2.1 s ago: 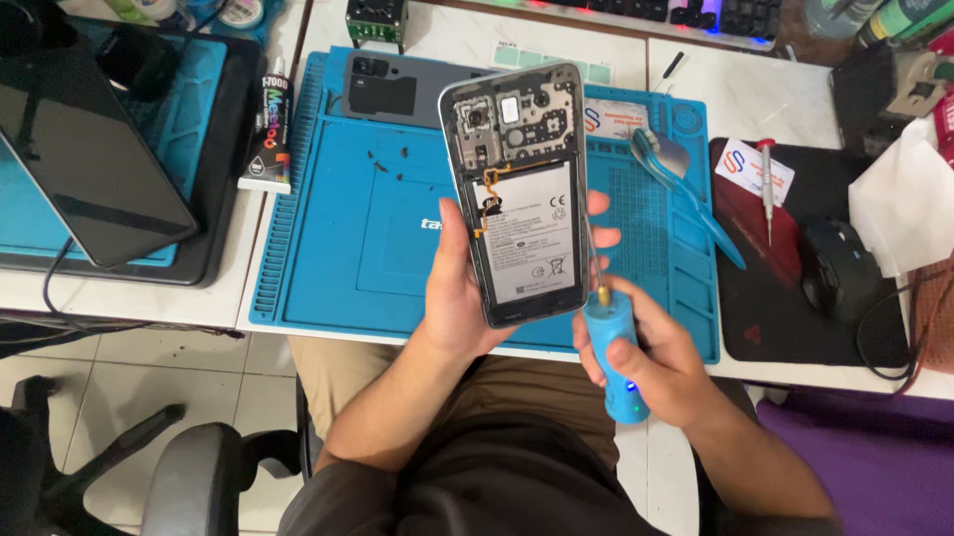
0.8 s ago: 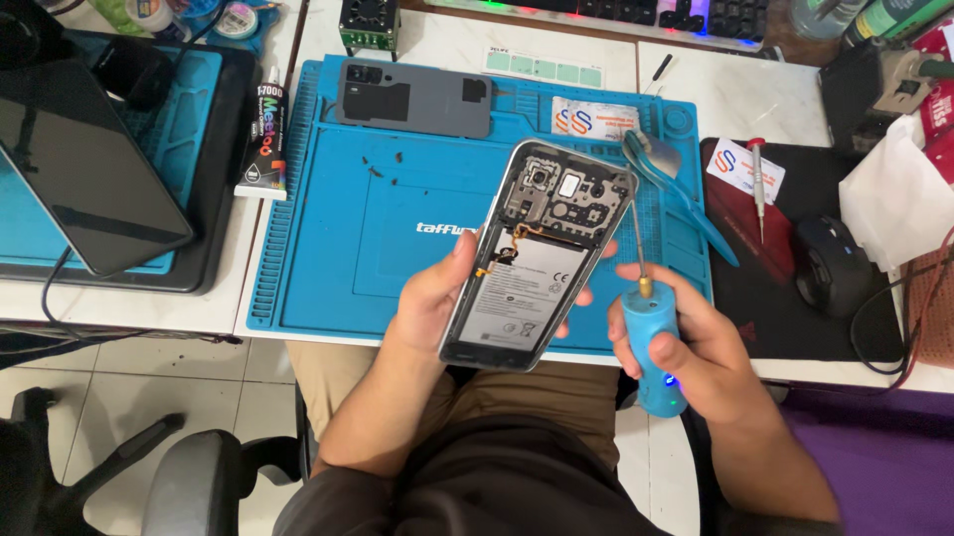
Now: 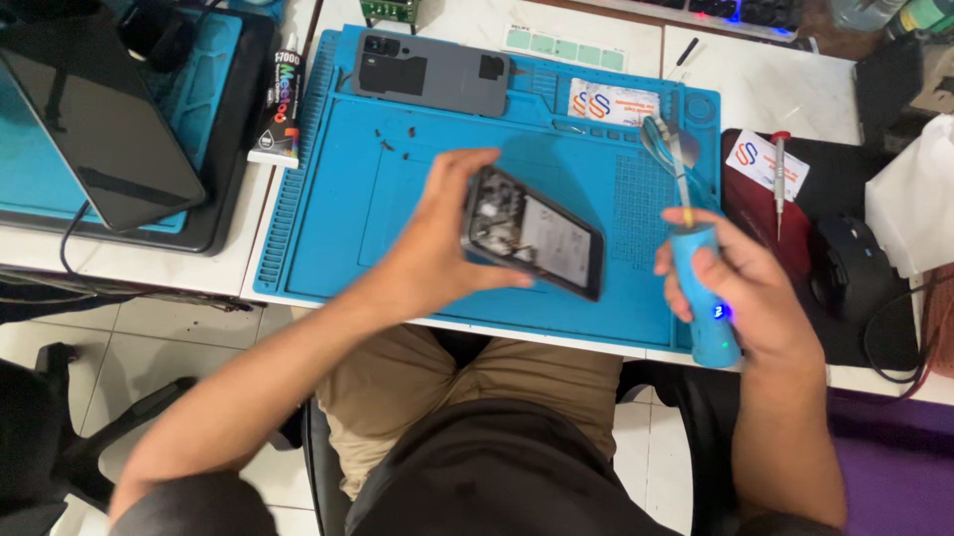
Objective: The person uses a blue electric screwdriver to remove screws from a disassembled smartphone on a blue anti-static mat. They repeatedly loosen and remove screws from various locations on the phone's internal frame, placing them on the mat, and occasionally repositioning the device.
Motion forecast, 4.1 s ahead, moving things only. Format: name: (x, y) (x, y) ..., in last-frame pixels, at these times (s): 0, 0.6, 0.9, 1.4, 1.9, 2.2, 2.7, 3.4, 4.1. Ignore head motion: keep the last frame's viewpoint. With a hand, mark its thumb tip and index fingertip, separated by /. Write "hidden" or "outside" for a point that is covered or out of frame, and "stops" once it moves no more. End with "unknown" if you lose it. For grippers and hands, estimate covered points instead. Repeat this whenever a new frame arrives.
opened smartphone with exposed battery: (534, 234) (522, 250) stops
blue electric screwdriver: (702, 290) (697, 200) (685, 215) (665, 216) (666, 216) (669, 217) (684, 215) (697, 175) (693, 184)
left hand: (526, 286)/(491, 155) (544, 204)/(571, 110) (567, 184)/(580, 153) (569, 196)/(589, 158) (556, 173)/(560, 162) (537, 170)/(540, 155) (466, 105)/(461, 86) (370, 137)/(370, 132) (406, 168)/(405, 158)
right hand: (697, 255)/(668, 222) (648, 235)/(623, 171) (634, 240)/(609, 184) (620, 237)/(595, 191) (625, 237)/(596, 191) (632, 239)/(601, 192) (639, 234)/(615, 188) (667, 168)/(657, 128) (662, 176)/(653, 130)

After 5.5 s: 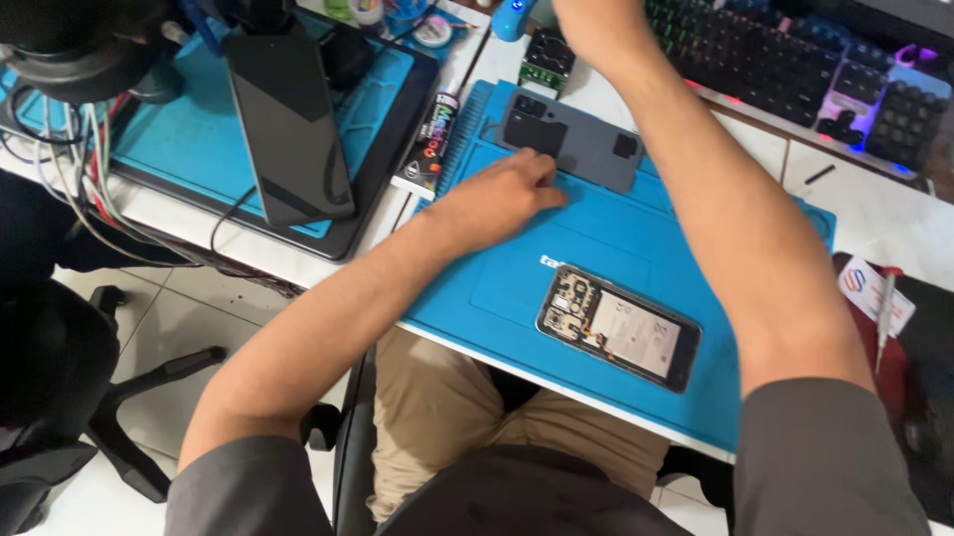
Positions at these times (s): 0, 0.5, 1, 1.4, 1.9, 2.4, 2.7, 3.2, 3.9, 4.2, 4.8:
opened smartphone with exposed battery: (619, 328) (619, 328) (619, 328) (619, 328) (619, 328) (619, 328) (619, 328) (619, 328) (619, 328) (682, 318) (711, 328)
red-capped precision screwdriver: (885, 313) (885, 313) (885, 313) (885, 313) (941, 339) (952, 315) (862, 262) (908, 265) (739, 316) (751, 317) (766, 317)
blue toothbrush: (793, 256) (793, 256) (793, 256) (793, 256) (793, 256) (793, 256) (793, 256) (861, 281) (887, 288) stops
grey phone back cover: (571, 141) (571, 141) (571, 141) (571, 141) (571, 141) (571, 141) (571, 141) (571, 141) (571, 141) (571, 141) (610, 148)
left hand: (531, 208)/(556, 198) (518, 177)/(536, 169) (540, 176)/(542, 171) (557, 191)/(543, 174) (313, 244)/(331, 240) (402, 240)/(398, 233) (415, 231)/(409, 224) (399, 241)/(394, 234) (374, 270)/(370, 260) (390, 313)/(389, 300) (612, 203)/(659, 137)

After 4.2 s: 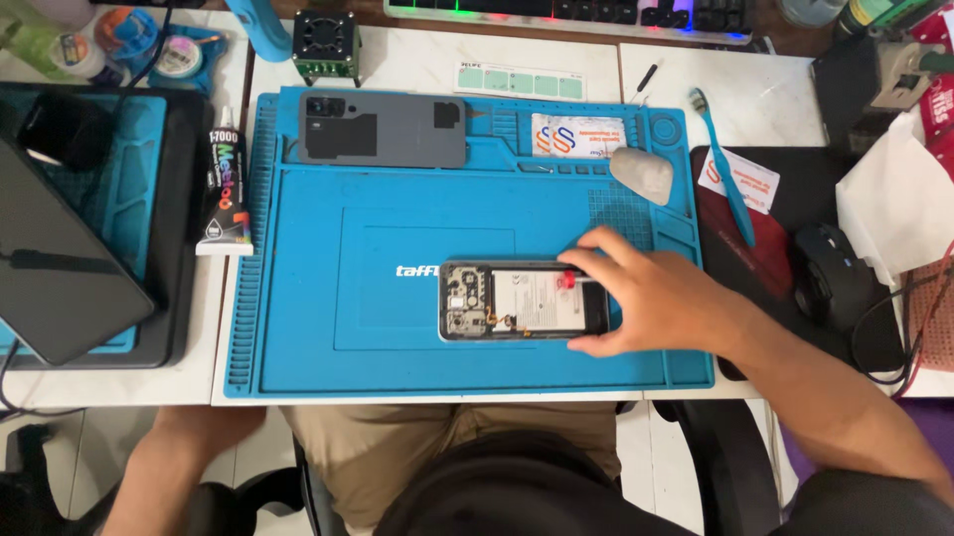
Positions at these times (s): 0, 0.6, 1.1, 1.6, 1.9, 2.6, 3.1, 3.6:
opened smartphone with exposed battery: (523, 301) (530, 325) (530, 325) (530, 325) (530, 325) (558, 303) (565, 295) (566, 297)
red-capped precision screwdriver: (584, 278) (608, 319) (601, 283) (616, 235) (590, 249) (666, 234) (556, 225) (535, 237)
grey phone back cover: (382, 130) (381, 125) (360, 115) (364, 139) stops
left hand: (261, 387)/(259, 370) (419, 199)/(434, 110) (414, 165)/(432, 124) (535, 268)/(549, 220) (528, 242)/(543, 212) (502, 348)/(517, 246) (498, 340)/(507, 249) (500, 339)/(510, 242)
right hand: (577, 350)/(563, 261) (570, 307)/(563, 265) (574, 270)/(569, 256) (573, 214)/(579, 215) (547, 227)/(560, 220) (622, 183)/(633, 147) (546, 223)/(583, 139) (515, 256)/(523, 207)

